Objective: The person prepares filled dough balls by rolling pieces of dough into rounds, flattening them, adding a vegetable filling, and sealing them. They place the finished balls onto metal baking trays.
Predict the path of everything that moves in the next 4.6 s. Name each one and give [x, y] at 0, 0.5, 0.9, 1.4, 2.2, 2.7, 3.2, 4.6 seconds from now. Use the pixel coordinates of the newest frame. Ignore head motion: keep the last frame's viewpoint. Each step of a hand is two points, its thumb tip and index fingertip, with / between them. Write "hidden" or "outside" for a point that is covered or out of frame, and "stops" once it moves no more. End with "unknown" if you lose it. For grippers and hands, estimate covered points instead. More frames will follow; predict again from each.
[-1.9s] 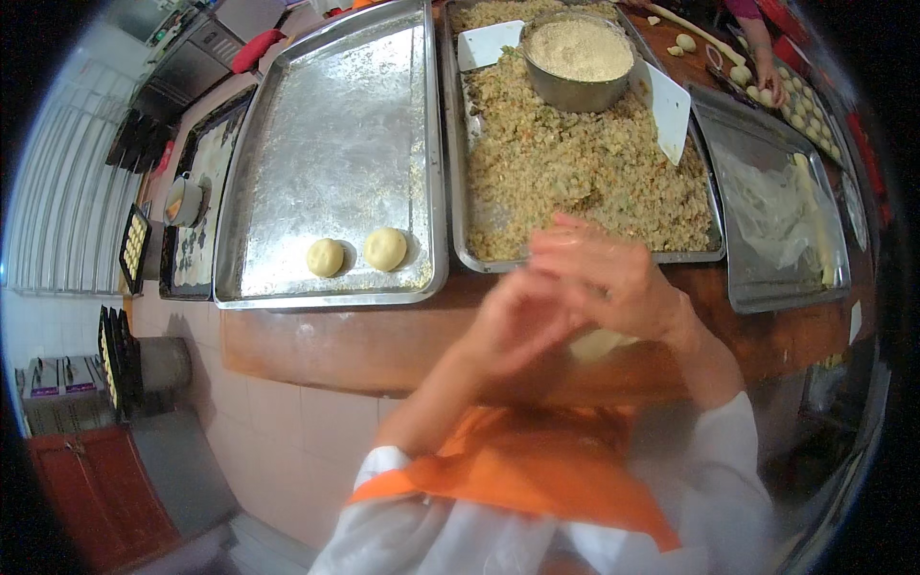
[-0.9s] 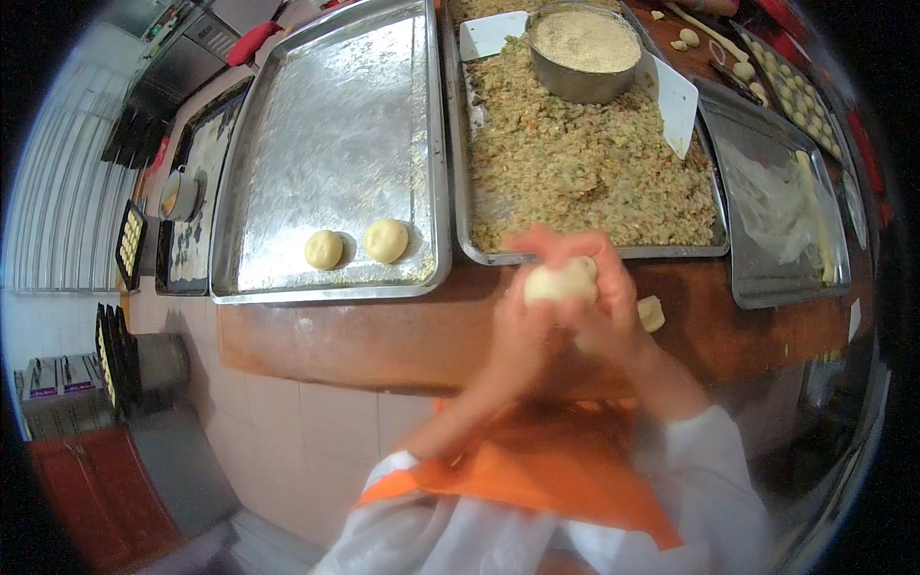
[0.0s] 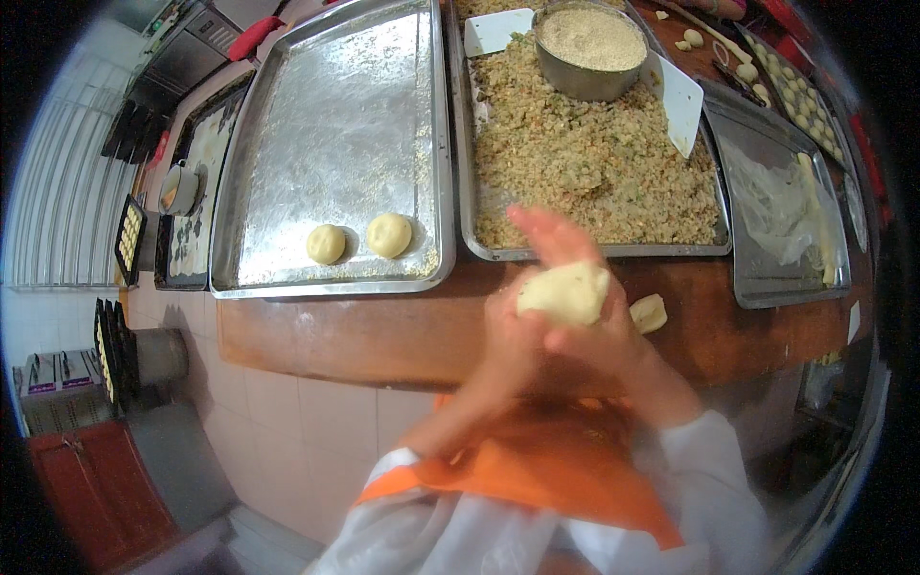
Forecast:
filled dough ball: [562, 293] [561, 299] [564, 294] [558, 302] [542, 314] [521, 302] [522, 304] [511, 308]
small dough scrap: hidden hidden hidden hidden [578, 265] [561, 263] [577, 285] hidden
left hand: [553, 299]/[559, 276] [537, 295]/[555, 275] [547, 305]/[554, 278] [560, 326]/[543, 281] [559, 336]/[537, 278] [511, 299]/[523, 272] [510, 302]/[510, 267] [527, 320]/[500, 269]
right hand: [559, 295]/[545, 250] [558, 295]/[518, 258] [567, 277]/[526, 273] [569, 280]/[523, 278] [542, 274]/[514, 286] [531, 274]/[510, 264] [568, 301]/[556, 278] [569, 340]/[564, 340]

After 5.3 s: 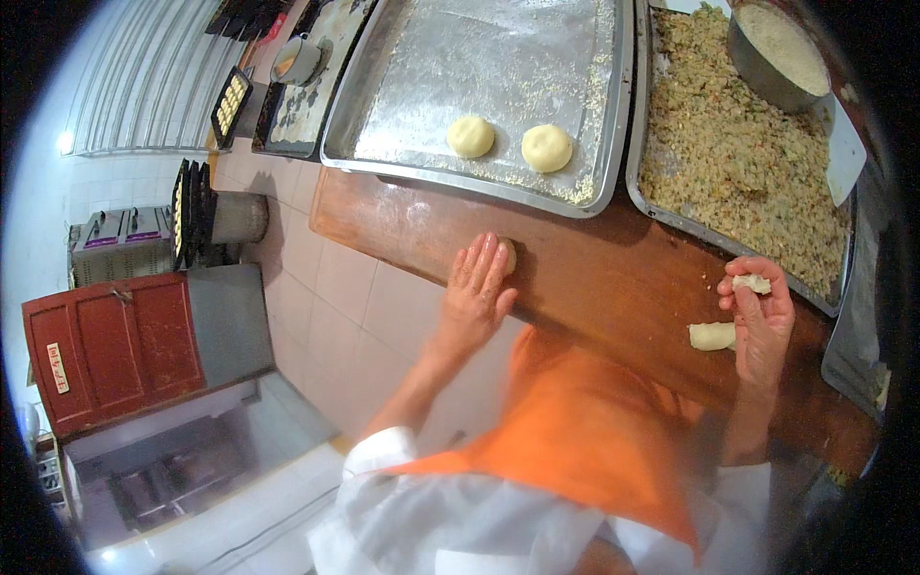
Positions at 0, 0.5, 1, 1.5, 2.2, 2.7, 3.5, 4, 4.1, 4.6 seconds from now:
filled dough ball: [505, 257] [498, 252] [402, 131] [406, 130] stops
short dough chunk: [712, 336] [712, 336] [712, 336] [712, 336] [718, 335] [725, 310] stops
small dough scrap: [752, 285] [748, 277] [732, 261] [716, 252] hidden hidden hidden hidden hidden hidden
left hand: [508, 289]/[501, 245] [492, 256]/[476, 225] [412, 130]/[391, 114] [473, 134]/[460, 107] [679, 354]/[694, 334] [722, 318]/[727, 295] [699, 306]/[696, 285] [620, 284]/[629, 238] [626, 307]/[634, 249] [648, 320]/[655, 254]
right hand: [739, 285]/[745, 264] [736, 277]/[738, 260] [721, 261]/[722, 246] [718, 266]/[715, 235] [724, 365]/[742, 323] [730, 336]/[747, 301] [671, 322]/[667, 308] [725, 312]/[737, 285] [754, 237]/[766, 218] [728, 139]/[735, 132]

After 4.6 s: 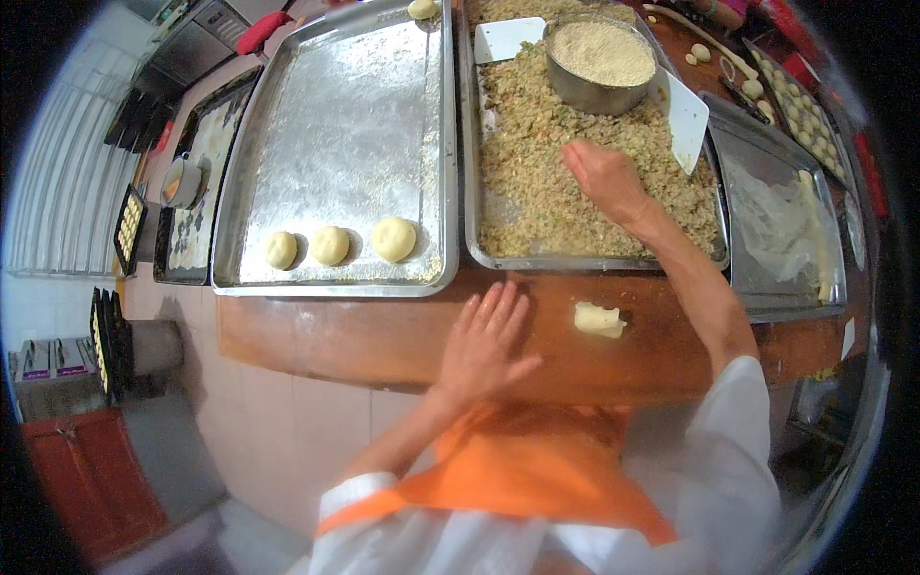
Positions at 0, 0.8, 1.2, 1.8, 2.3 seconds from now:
round dough wrapper: hidden [484, 347] [515, 267] [543, 195] [560, 202]
left hand: [536, 356]/[521, 298] [487, 352]/[502, 327] [507, 249]/[530, 232] [519, 170]/[539, 154] [531, 155]/[534, 136]
right hand: [563, 167]/[569, 158] [582, 167]/[580, 160] [590, 150]/[588, 165] [572, 215]/[563, 178] [577, 224]/[570, 192]

